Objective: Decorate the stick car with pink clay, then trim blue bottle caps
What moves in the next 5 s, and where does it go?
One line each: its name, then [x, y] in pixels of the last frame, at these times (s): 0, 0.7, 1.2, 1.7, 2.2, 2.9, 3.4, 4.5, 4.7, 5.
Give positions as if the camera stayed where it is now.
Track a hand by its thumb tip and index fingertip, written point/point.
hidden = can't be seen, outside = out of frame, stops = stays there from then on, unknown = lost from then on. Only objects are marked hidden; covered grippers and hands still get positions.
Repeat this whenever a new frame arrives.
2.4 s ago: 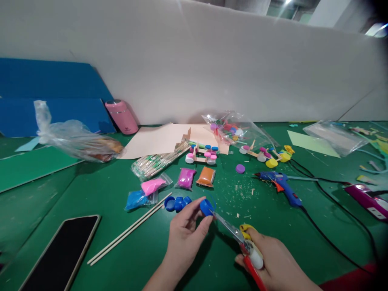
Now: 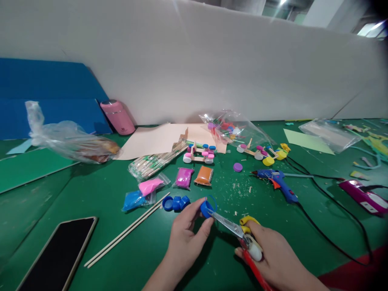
left hand: [209, 220]/[208, 201] [209, 215]/[205, 202] [208, 212]/[208, 203] [208, 212]/[207, 203] [209, 213]/[205, 202] [209, 214]/[203, 201] [209, 214]/[202, 201] [211, 216]/[205, 202] stops
right hand: [238, 249]/[247, 245] [238, 251]/[249, 245] [241, 258]/[248, 245] [242, 259]/[248, 246] [242, 259]/[248, 247] [239, 247]/[248, 242] [240, 255]/[250, 245] [241, 257]/[251, 248] [241, 253]/[252, 247] [241, 246]/[250, 245]

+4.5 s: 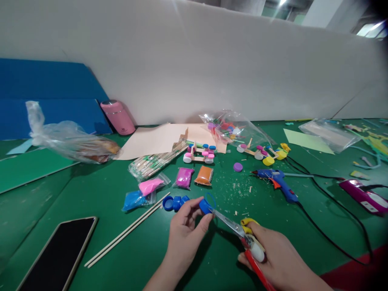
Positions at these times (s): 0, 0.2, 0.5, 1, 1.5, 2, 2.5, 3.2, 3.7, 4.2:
right hand: [242, 256]/[251, 247] [241, 253]/[252, 246] [241, 245]/[250, 245] [242, 256]/[251, 247] [242, 255]/[250, 244] [238, 245]/[248, 241] [242, 250]/[249, 240] [245, 240]/[252, 241] [240, 251]/[250, 243] [242, 244]/[251, 240]

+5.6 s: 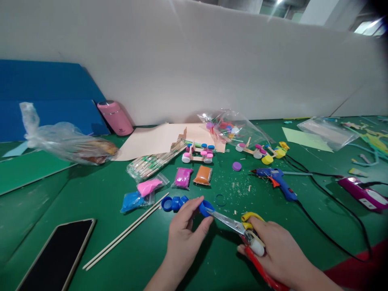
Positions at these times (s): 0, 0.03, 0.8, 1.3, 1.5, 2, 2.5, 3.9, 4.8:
scissors with red and yellow handles: [246, 232] [246, 232] [247, 234] [249, 231] [247, 232] [246, 232] [244, 232] [246, 224] [245, 226]
left hand: [207, 219]/[204, 200] [207, 219]/[204, 200] [209, 221]/[205, 202] [210, 216]/[203, 198] [209, 217]/[203, 200] [207, 218]/[203, 202] [205, 218]/[201, 202] [202, 215]/[205, 201] [200, 210]/[208, 204]
right hand: [241, 246]/[250, 239] [241, 246]/[250, 239] [243, 238]/[252, 240] [244, 245]/[253, 237] [244, 251]/[251, 237] [243, 251]/[252, 237] [239, 247]/[251, 238] [239, 237]/[247, 228] [241, 241]/[249, 227]

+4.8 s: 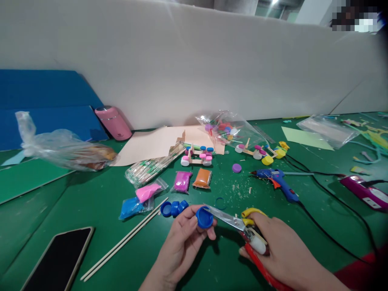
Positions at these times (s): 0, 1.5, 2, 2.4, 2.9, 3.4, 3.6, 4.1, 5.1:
blue bottle cap: [204, 218] [208, 229] [206, 223] [207, 215] [199, 209] [200, 211] [200, 211] stops
scissors with red and yellow handles: [246, 230] [253, 224] [248, 211] [235, 213] [239, 236] [239, 233] [240, 233] [240, 231] [240, 229]
left hand: [199, 216]/[207, 209] [203, 223]/[212, 223] [202, 218]/[212, 216] [208, 224]/[207, 206] [202, 219]/[197, 203] [203, 221]/[198, 204] [203, 220]/[198, 205] [204, 220]/[195, 205] [202, 217]/[195, 203]
right hand: [243, 247]/[250, 232] [248, 234]/[258, 228] [240, 221]/[248, 220] [224, 227]/[232, 227] [238, 257]/[238, 232] [235, 252]/[240, 233] [237, 252]/[243, 236] [236, 247]/[244, 235] [238, 248]/[249, 237]

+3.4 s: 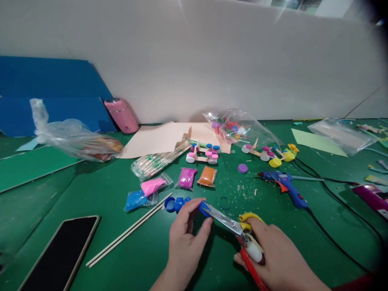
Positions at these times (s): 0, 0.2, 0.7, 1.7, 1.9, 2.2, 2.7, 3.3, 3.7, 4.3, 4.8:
scissors with red and yellow handles: [243, 234] [244, 235] [244, 232] [245, 231] [244, 230] [245, 230] [245, 232] [245, 229] [245, 232] [247, 217] [245, 204]
right hand: [239, 253]/[244, 234] [240, 253]/[247, 238] [239, 248]/[249, 236] [242, 249]/[253, 239] [240, 246]/[253, 239] [240, 247]/[252, 239] [240, 247]/[252, 239] [238, 238]/[248, 235] [238, 249]/[248, 239] [238, 228]/[246, 226] [234, 215]/[240, 215]

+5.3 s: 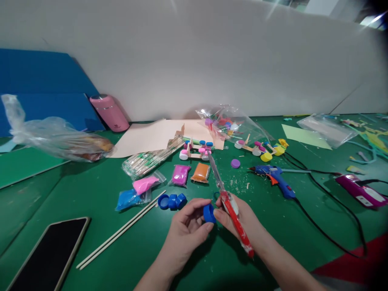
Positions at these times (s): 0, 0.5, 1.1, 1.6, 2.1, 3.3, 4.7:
blue bottle cap: [209, 214] [209, 213] [210, 212] [210, 213] [205, 210] [209, 211] [192, 200]
scissors with red and yellow handles: [226, 197] [237, 197] [236, 198] [238, 198] [235, 208] [229, 203] [233, 226]
left hand: [213, 224]/[210, 203] [214, 221]/[211, 202] [214, 221]/[211, 203] [209, 212]/[213, 204] [206, 212]/[207, 199] [208, 222]/[208, 205] [190, 199]/[195, 194]
right hand: [212, 215]/[219, 211] [224, 209]/[229, 206] [216, 215]/[221, 209] [215, 216]/[220, 207] [222, 219]/[226, 210] [210, 219]/[215, 206] [231, 246]/[232, 221]

